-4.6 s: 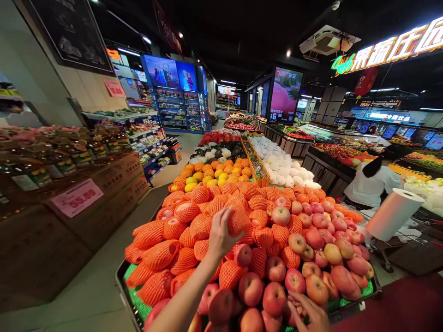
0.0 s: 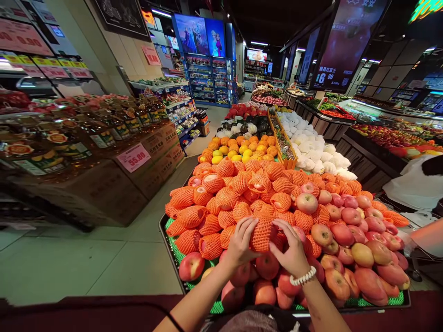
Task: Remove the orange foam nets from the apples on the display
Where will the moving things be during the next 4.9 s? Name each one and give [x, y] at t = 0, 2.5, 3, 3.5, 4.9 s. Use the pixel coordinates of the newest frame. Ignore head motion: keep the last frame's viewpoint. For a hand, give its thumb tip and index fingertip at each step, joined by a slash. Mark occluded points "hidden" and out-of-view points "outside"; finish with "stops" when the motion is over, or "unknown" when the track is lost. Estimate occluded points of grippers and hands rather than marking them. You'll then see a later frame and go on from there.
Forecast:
red apple: [262, 234] [388, 304] [269, 198] [266, 200] [315, 227]
left hand: [265, 246]/[257, 220] [376, 311]/[358, 269] [271, 200]/[261, 191] [268, 203]/[255, 191] unknown
right hand: [271, 241]/[269, 223] [396, 304]/[352, 294] unknown

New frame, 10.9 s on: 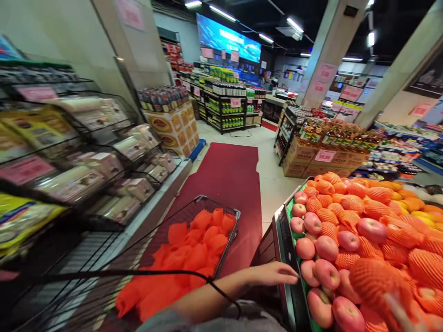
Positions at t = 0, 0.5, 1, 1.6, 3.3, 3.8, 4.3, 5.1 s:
apple in orange foam net: hidden [317, 286] [330, 316] [339, 292] hidden hidden hidden hidden
apple in orange foam net: hidden hidden hidden hidden outside outside outside [365, 303]
left hand: [300, 286]/[299, 281] [318, 328]/[323, 279] outside/[332, 299] [329, 277]/[329, 273] unknown

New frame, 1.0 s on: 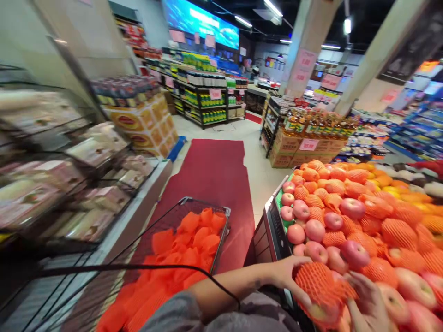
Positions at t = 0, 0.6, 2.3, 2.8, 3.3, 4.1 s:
apple in orange foam net: [320, 290] [326, 268] hidden hidden hidden hidden
apple in orange foam net: hidden hidden [416, 263] [415, 260] [437, 265] [348, 274]
left hand: [309, 314]/[321, 276] [317, 257]/[318, 253] unknown
right hand: [341, 286]/[347, 278] [329, 284]/[334, 273] unknown

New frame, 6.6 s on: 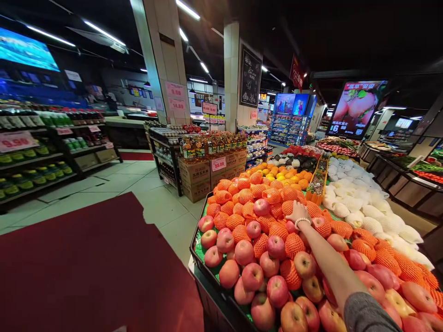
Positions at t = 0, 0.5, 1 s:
apple in orange foam net: [290, 208] [291, 236] outside
right hand: [285, 203]/[290, 205] [299, 235]/[290, 241] outside/[261, 304]

